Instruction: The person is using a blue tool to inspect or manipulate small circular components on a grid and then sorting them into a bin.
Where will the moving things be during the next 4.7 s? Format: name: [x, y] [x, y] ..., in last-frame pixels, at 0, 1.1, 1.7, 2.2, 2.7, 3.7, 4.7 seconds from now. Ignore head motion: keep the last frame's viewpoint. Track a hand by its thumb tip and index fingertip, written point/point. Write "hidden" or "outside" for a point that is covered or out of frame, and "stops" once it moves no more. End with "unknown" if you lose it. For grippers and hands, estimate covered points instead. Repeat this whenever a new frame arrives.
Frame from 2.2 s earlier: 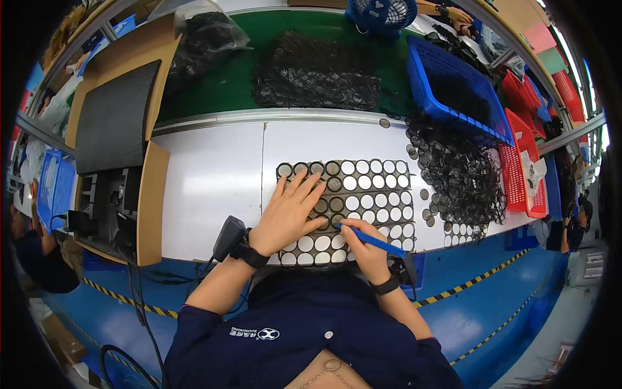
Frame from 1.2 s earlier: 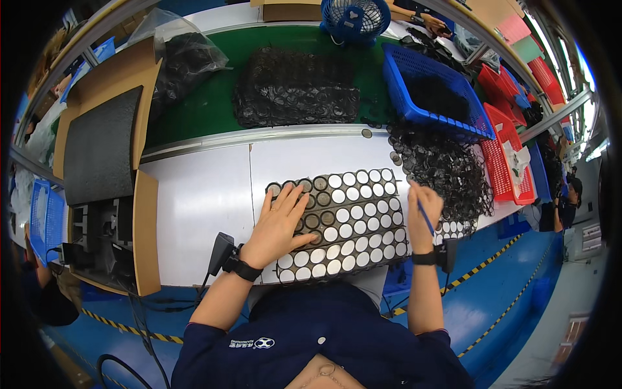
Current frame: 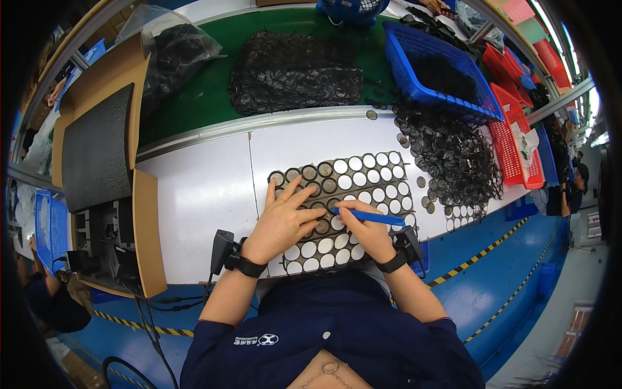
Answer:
blue tweezers: [370, 216] [366, 192] [419, 180] [363, 174] [389, 175] [344, 181] [352, 190]
dark round disc: [328, 185] [329, 185] [405, 142] hidden hidden hidden hidden
dark round disc: [325, 169] [325, 169] [325, 169] [325, 170] [385, 143] stops
left hand: [315, 225]/[322, 213] [314, 215]/[317, 193] [315, 215]/[318, 193] [310, 210]/[307, 185] [309, 209]/[307, 186] [303, 204]/[304, 185] [300, 202]/[302, 194]
right hand: [341, 210]/[336, 207] [337, 187]/[331, 184] [404, 158]/[406, 149] [332, 170]/[326, 168] [384, 155]/[385, 144] [314, 177]/[312, 168] [320, 190]/[315, 186]

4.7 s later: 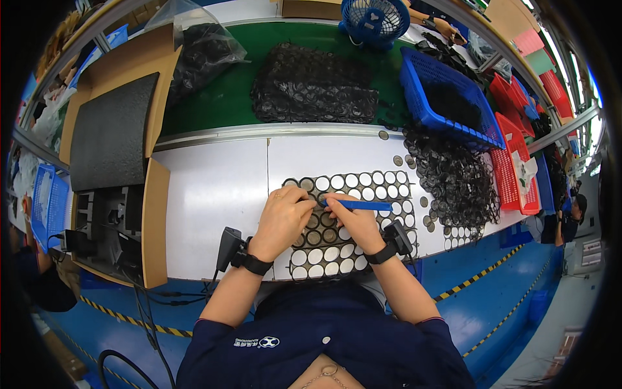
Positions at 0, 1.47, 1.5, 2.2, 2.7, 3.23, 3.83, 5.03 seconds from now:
blue tweezers: [360, 204] [346, 245] [339, 250] [362, 231] [439, 203] [365, 246] [363, 246] [389, 250]
left hand: [310, 211]/[312, 204] [315, 222]/[316, 213] [315, 222]/[316, 213] [314, 222]/[317, 213] [315, 224]/[317, 214] [313, 236]/[317, 213] unknown
right hand: [330, 201]/[324, 198] [325, 227]/[324, 218] [323, 229]/[323, 219] [333, 221]/[330, 215] [433, 183]/[436, 175] [335, 240]/[330, 233] [334, 240]/[330, 234] [382, 229]/[385, 219]

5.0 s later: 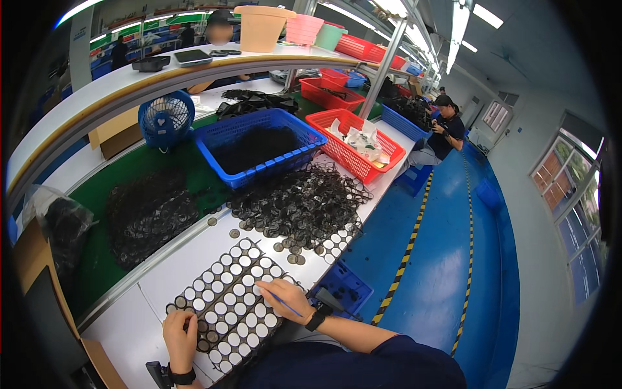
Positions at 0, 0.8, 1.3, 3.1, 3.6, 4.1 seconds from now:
blue tweezers: [283, 302] [281, 314] [294, 301] [248, 328] stops
left hand: [195, 320]/[192, 319] [182, 312]/[181, 313] [196, 314]/[193, 309] [227, 357]/[219, 345] [227, 359]/[222, 348] [226, 356]/[217, 343]
right hand: [264, 292]/[259, 283] [259, 303]/[254, 294] [270, 293]/[265, 285] [225, 337]/[218, 332] stops

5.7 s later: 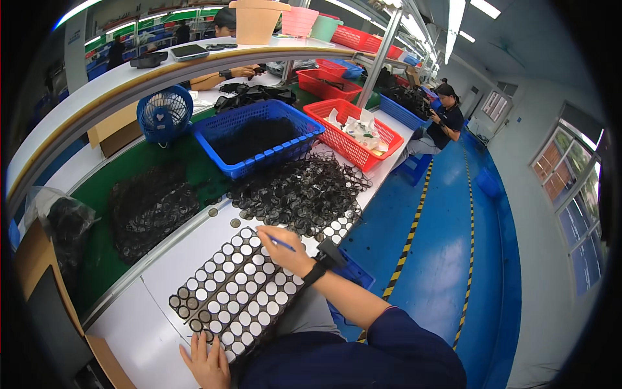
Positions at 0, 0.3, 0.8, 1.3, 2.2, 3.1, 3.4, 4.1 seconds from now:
blue tweezers: [279, 242] [312, 203] [322, 193] [329, 194] [325, 207] [242, 304] [242, 305] [285, 229]
left hand: [222, 349]/[217, 338] [221, 350]/[216, 339] [220, 352]/[215, 340] [221, 352]/[217, 342] [223, 350]/[219, 340] [218, 335]/[202, 320] [216, 336]/[202, 322] [212, 334]/[200, 321]
right hand: [258, 239]/[256, 231] [296, 199]/[294, 196] [304, 187]/[300, 183] [311, 189]/[307, 185] [302, 204]/[301, 199] [220, 315]/[216, 310] [221, 317]/[216, 311] [267, 227]/[264, 217]

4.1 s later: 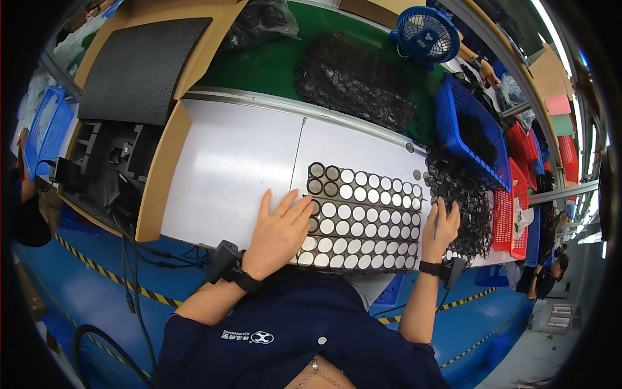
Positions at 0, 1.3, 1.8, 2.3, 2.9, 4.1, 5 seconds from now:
blue tweezers: [436, 220] [349, 215] [418, 199] [363, 184] [340, 191] [346, 248] [344, 245]
right hand: [428, 204]/[434, 196] [327, 200]/[328, 189] [398, 179]/[397, 170] [336, 177]/[330, 172] [324, 181]/[323, 174] [314, 239]/[312, 229] [313, 237]/[311, 228]

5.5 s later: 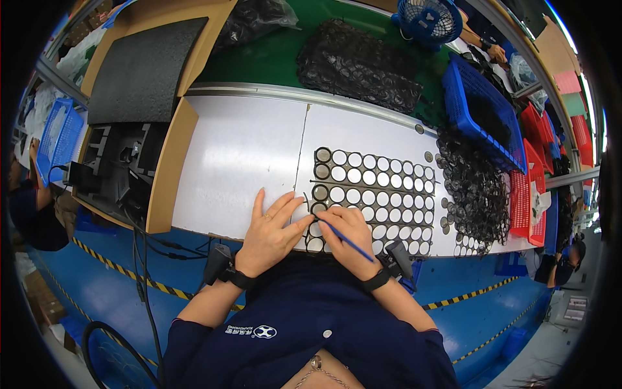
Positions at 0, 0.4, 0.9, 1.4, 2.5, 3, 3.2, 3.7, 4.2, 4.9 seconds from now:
blue tweezers: [346, 239] [459, 206] [359, 210] [345, 220] [361, 179] [360, 183] [350, 197] [459, 191] [376, 180] [360, 162]
left hand: [300, 228]/[310, 218] [301, 223]/[309, 213] [299, 216]/[311, 200] [301, 213]/[310, 199] unknown
right hand: [322, 226]/[320, 214] [448, 186]/[452, 178] [327, 202]/[324, 194] [321, 206]/[320, 196] [329, 176]/[324, 171] [327, 179]/[323, 171] [323, 184]/[321, 173] [454, 176]/[458, 171] [346, 169]/[345, 158] [328, 158]/[326, 154]

